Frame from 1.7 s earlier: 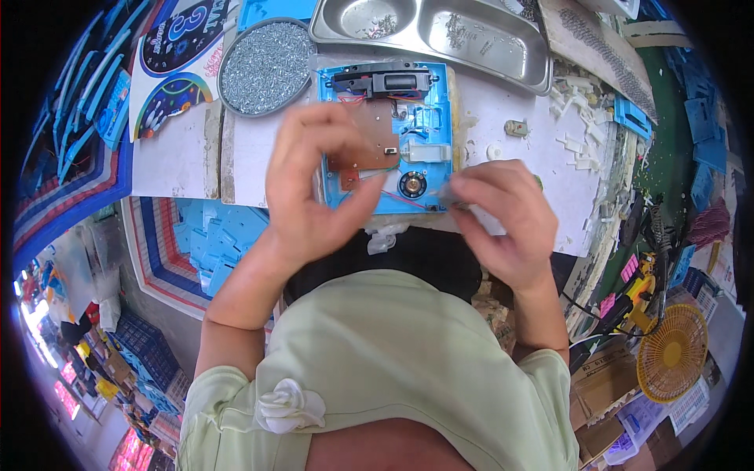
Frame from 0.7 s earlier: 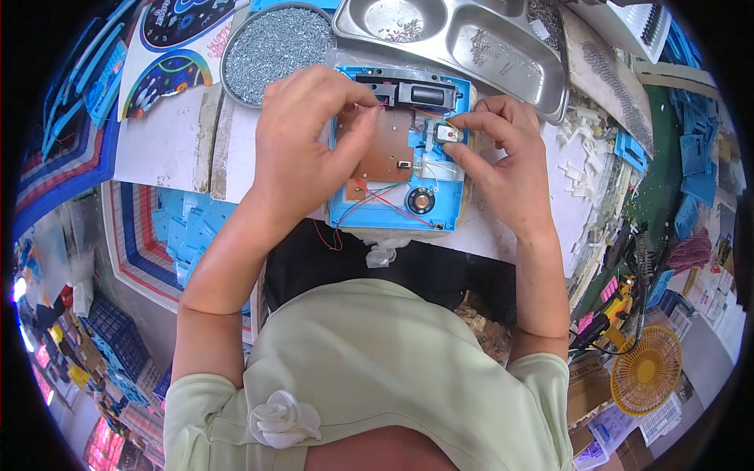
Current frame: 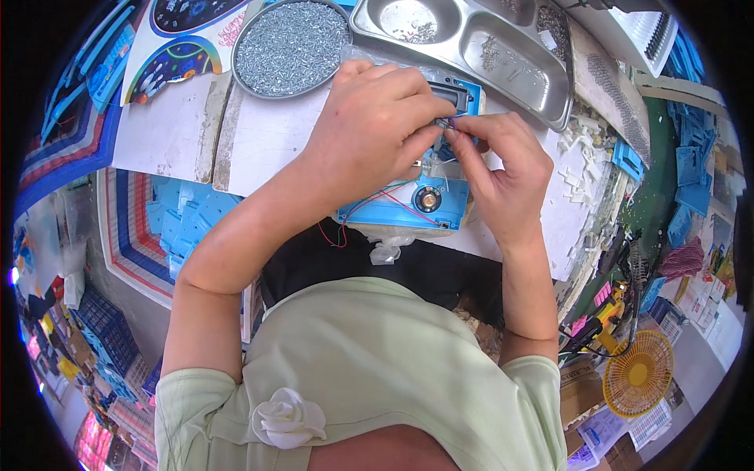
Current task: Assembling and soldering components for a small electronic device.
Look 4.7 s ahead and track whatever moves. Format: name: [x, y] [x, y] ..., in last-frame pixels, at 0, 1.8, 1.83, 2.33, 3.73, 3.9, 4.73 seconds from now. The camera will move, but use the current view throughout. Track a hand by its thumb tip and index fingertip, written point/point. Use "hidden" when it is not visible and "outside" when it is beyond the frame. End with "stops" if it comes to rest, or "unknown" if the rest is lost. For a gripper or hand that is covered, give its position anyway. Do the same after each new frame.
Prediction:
small silver DC motor: [447, 124] hidden hidden [465, 138] stops
black soldering iron: hidden hidden hidden hidden hidden [634, 296] [566, 268]
thin yellow wire: hidden hidden hidden hidden hidden [410, 112] [439, 122]
left hand: [430, 128]/[443, 112] [401, 138]/[405, 125] [402, 139]/[407, 126] [429, 145]/[441, 131] [414, 122]/[418, 114] [398, 115]/[402, 107] [433, 144]/[438, 136]
right hand: [454, 132]/[458, 121] [414, 99]/[386, 57] [414, 88]/[384, 48] [434, 91]/[424, 74] [592, 303]/[608, 297] [607, 318]/[613, 312] [563, 272]/[576, 259]

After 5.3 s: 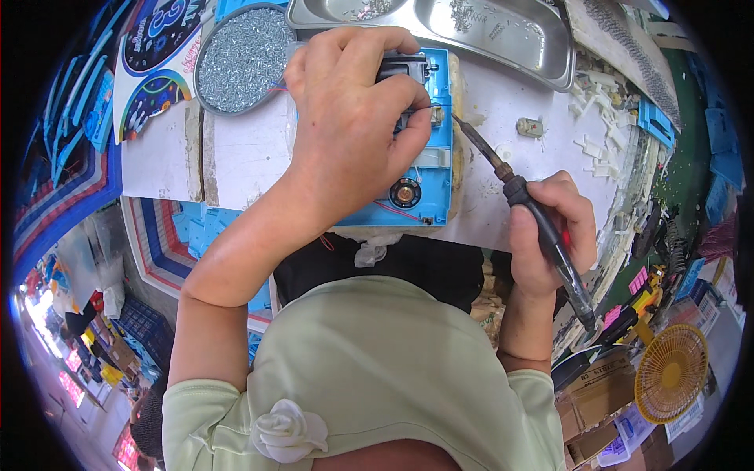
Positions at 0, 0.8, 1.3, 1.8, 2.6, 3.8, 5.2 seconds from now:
black soldering iron: [530, 212] [521, 209] [518, 206] [510, 207] [511, 207] [515, 209] [512, 223]
left hand: [410, 113]/[412, 103] [411, 116]/[412, 108] [412, 115]/[411, 106] [411, 113]/[411, 107] [411, 116]/[409, 107] [412, 114]/[410, 105] [407, 130]/[406, 122]
right hand: [516, 208]/[540, 188] [499, 205]/[523, 182] [499, 203]/[521, 180] [489, 198]/[509, 179] [488, 201]/[511, 186] [492, 199]/[512, 182] [490, 216]/[514, 201]

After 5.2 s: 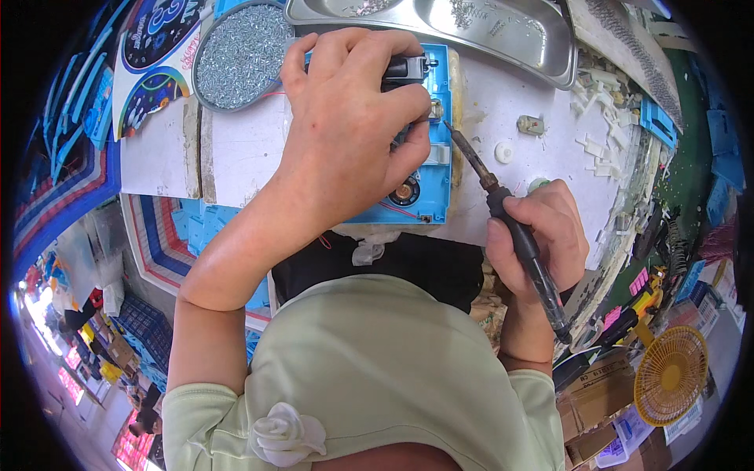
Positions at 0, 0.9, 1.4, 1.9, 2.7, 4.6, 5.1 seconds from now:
black soldering iron: [512, 221] [513, 220] [520, 220] [538, 214] [422, 44] [501, 179] [492, 184]
thin red wire: [275, 92] [275, 92] [275, 92] [325, 100] [340, 82] [349, 85] [343, 106]
left hand: [406, 127]/[405, 118] [405, 123]/[405, 118] [407, 124]/[406, 115] [312, 113]/[312, 95] [368, 90]/[364, 87] [361, 105]/[360, 105] [369, 104]/[362, 101]
right hand: [490, 214]/[514, 199] [490, 213]/[513, 198] [499, 215]/[526, 197] [521, 210]/[547, 189] [379, 83]/outside [482, 194]/[505, 148] [466, 190]/[489, 143]

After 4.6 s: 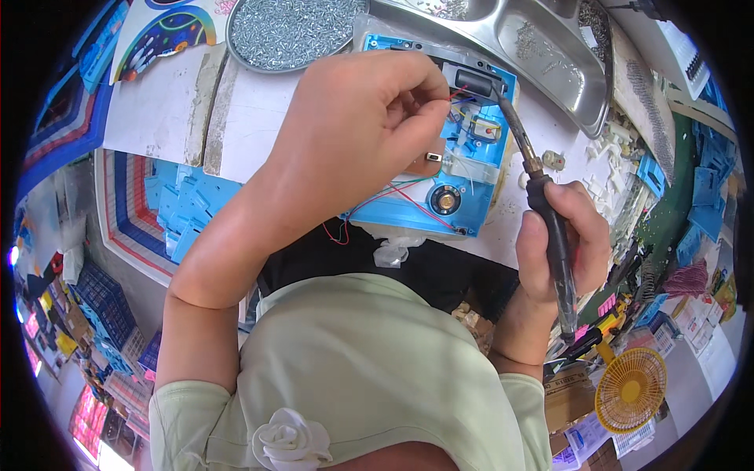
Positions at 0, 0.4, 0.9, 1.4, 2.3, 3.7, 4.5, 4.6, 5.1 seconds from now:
black soldering iron: [547, 212] [540, 215] [526, 213] [522, 208] [530, 212] [530, 209] [582, 225] [575, 228] [527, 140]
thin red wire: [455, 92] [429, 107] [446, 97] [446, 95] [439, 95] [447, 91] [435, 91] stops
left hand: [434, 109]/[429, 107] [435, 108]/[428, 103] [430, 99]/[423, 95] [427, 98]/[421, 92] [430, 99]/[420, 92] [435, 97]/[424, 91] [441, 173]/[471, 159] [453, 166]/[472, 155] [466, 149]/[467, 136]
right hand: [526, 220]/[558, 187] [513, 214]/[548, 181] [507, 209]/[533, 184] [495, 200]/[521, 177] [509, 211]/[538, 185] [506, 208]/[539, 184] [573, 233]/[601, 215] [564, 235]/[596, 214] [486, 151]/[530, 103]

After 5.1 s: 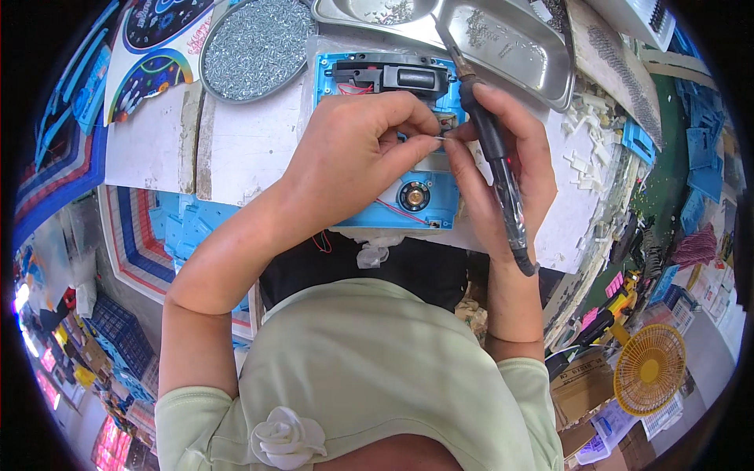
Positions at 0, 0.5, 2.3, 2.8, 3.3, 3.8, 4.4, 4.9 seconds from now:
black soldering iron: [484, 124] [477, 132] [515, 245] [513, 238] [540, 251] [535, 247] [519, 248] [513, 243]
left hand: [426, 144]/[426, 131] [422, 148]/[422, 136] [400, 179]/[399, 170] [401, 177]/[401, 168] [398, 178]/[400, 168] [396, 178]/[405, 172] [398, 183]/[406, 174] [401, 185]/[407, 175]
right hand: [448, 143]/[479, 87] [448, 147]/[464, 95] [494, 253]/[501, 226] [490, 237]/[499, 210] [529, 258]/[535, 226] [525, 252]/[533, 224] [502, 254]/[510, 223] [497, 246]/[503, 217]

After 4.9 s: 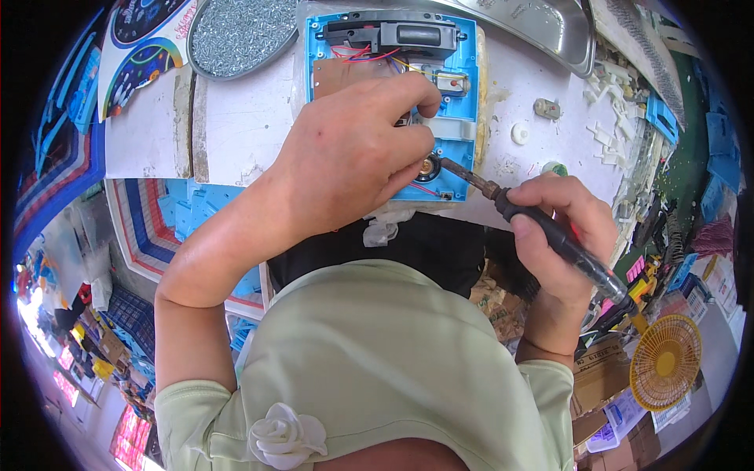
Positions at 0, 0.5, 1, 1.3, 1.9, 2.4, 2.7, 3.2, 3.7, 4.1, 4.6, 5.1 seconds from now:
black soldering iron: [536, 220] [563, 221] [568, 227] [554, 224] [536, 217] [557, 225] [561, 225] [584, 233] [659, 289] [663, 321] hidden hidden
left hand: [409, 155]/[416, 144] [409, 156]/[415, 145] [404, 151]/[409, 142] [405, 155]/[413, 145] [408, 156]/[413, 147] [408, 155]/[413, 145] [406, 156]/[414, 146] [406, 180]/[429, 163] [383, 169]/[404, 128] [375, 158]/[389, 128] [370, 138]/[380, 115] [421, 128]/[436, 90]
right hand: [518, 223]/[525, 191] [557, 224]/[560, 190] [559, 234]/[564, 197] [545, 228]/[553, 195] [520, 217]/[525, 189] [545, 227]/[555, 196] [552, 232]/[560, 196] [577, 236]/[583, 202] [663, 300]/[669, 280] [674, 304]/[675, 301] [545, 154]/[558, 138] [465, 86]/[489, 92]

